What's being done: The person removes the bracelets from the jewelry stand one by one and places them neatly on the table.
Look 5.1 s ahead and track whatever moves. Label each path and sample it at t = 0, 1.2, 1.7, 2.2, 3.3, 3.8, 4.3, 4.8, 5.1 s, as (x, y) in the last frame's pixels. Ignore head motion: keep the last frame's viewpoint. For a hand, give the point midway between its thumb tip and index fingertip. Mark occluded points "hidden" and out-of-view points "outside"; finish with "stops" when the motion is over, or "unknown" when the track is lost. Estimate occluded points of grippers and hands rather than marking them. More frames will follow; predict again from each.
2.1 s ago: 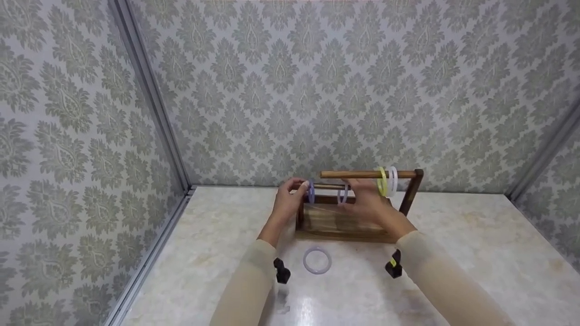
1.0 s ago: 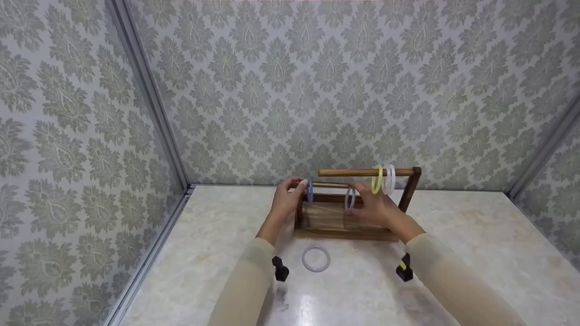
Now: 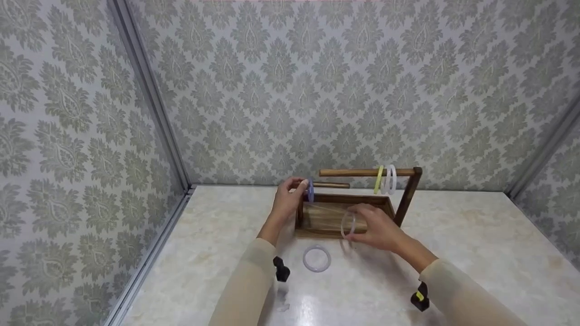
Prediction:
pale lavender bracelet: (348, 225) (343, 255) (345, 257) stops
right hand: (340, 221) (336, 251) (339, 253) (340, 255) (340, 255) (339, 254) (340, 255) (339, 253) (336, 243)

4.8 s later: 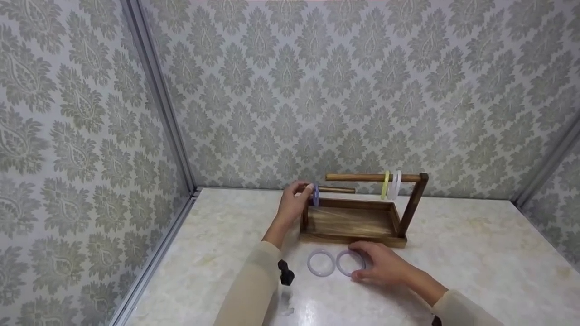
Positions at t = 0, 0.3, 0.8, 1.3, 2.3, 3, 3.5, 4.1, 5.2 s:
right hand: (344, 258) (341, 248) (326, 221) (319, 199) (308, 190) stops

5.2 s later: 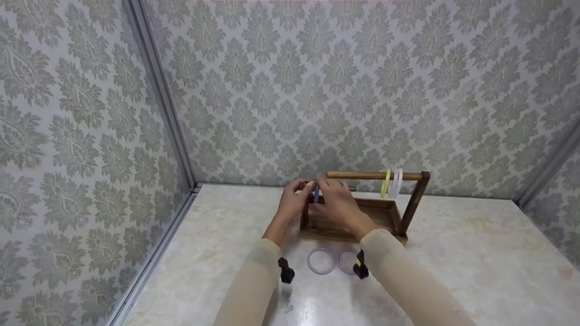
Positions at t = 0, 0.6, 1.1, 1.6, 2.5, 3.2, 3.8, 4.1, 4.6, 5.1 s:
blue-purple bracelet: (316, 193) (325, 194) (340, 193) (351, 196) (356, 210) (361, 227) (373, 245) (379, 251) stops
right hand: (309, 191) (317, 190) (331, 190) (342, 192) (348, 206) (352, 226) (364, 243) (370, 248) stops

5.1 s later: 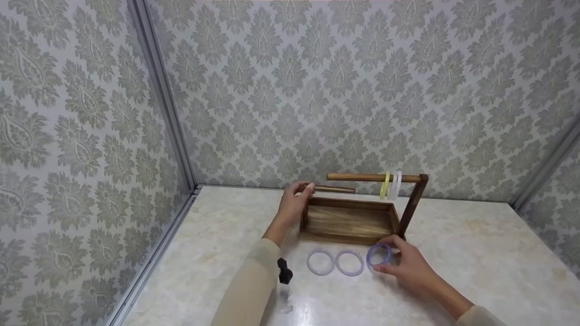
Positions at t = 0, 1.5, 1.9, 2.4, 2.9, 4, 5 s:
left hand: (309, 183) (309, 183) (308, 183) (309, 183) (309, 183) (309, 183) (293, 178)
right hand: (370, 252) (371, 258) (371, 258) (371, 258) (370, 259) (370, 259) (391, 249)

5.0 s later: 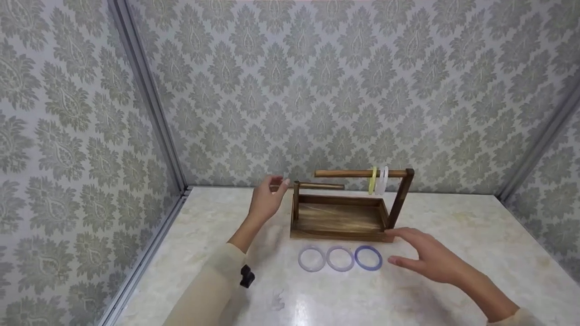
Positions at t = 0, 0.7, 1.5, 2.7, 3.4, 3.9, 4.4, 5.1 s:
left hand: (282, 176) (342, 174) (374, 178) (372, 178) (370, 179) (370, 180) (370, 179) (361, 178)
right hand: (379, 243) (413, 197) (401, 169) (394, 170) stops

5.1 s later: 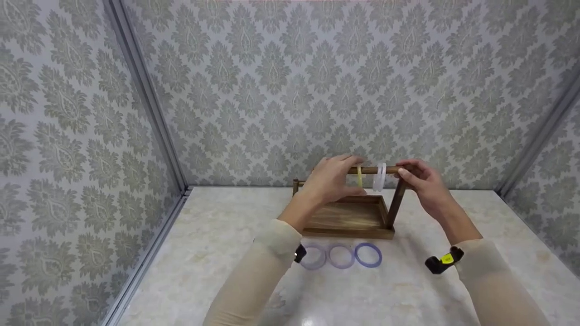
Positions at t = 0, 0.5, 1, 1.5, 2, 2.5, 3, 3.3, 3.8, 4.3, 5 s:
yellow bracelet: (360, 177) (342, 176) (324, 171) (309, 173) (301, 187) (301, 217) (314, 258) (318, 277) (317, 283) stops
left hand: (359, 176) (342, 173) (326, 170) (309, 171) (298, 184) (298, 213) (312, 253) (315, 272) (314, 279) (310, 282) (310, 281)

